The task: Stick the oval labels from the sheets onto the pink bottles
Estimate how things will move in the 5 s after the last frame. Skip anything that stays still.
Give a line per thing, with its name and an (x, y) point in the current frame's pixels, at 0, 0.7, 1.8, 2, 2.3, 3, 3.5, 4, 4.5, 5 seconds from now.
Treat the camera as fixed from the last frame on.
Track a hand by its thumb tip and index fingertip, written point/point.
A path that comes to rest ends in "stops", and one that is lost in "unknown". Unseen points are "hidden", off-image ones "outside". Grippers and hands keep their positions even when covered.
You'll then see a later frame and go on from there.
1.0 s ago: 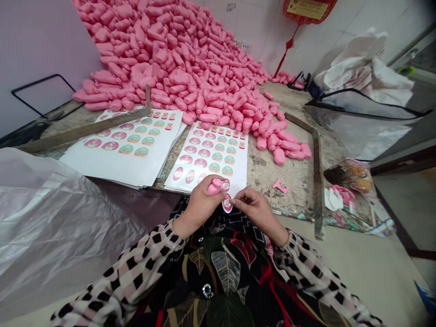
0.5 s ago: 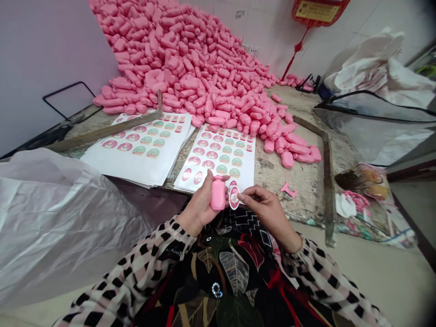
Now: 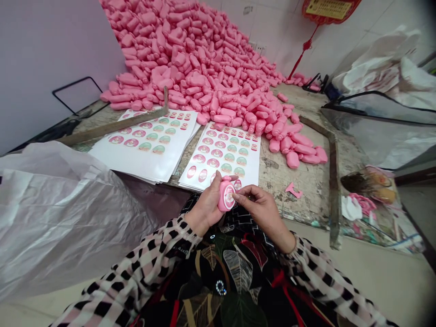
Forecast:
right hand: (236, 196)/(237, 197) (235, 196)/(237, 198) (236, 198)/(239, 200) (235, 197)/(237, 199) (235, 196)/(237, 199) (234, 197)/(236, 199) (235, 197)/(238, 200) (233, 199)/(234, 201) (236, 200)/(232, 199) (238, 193)/(242, 184)

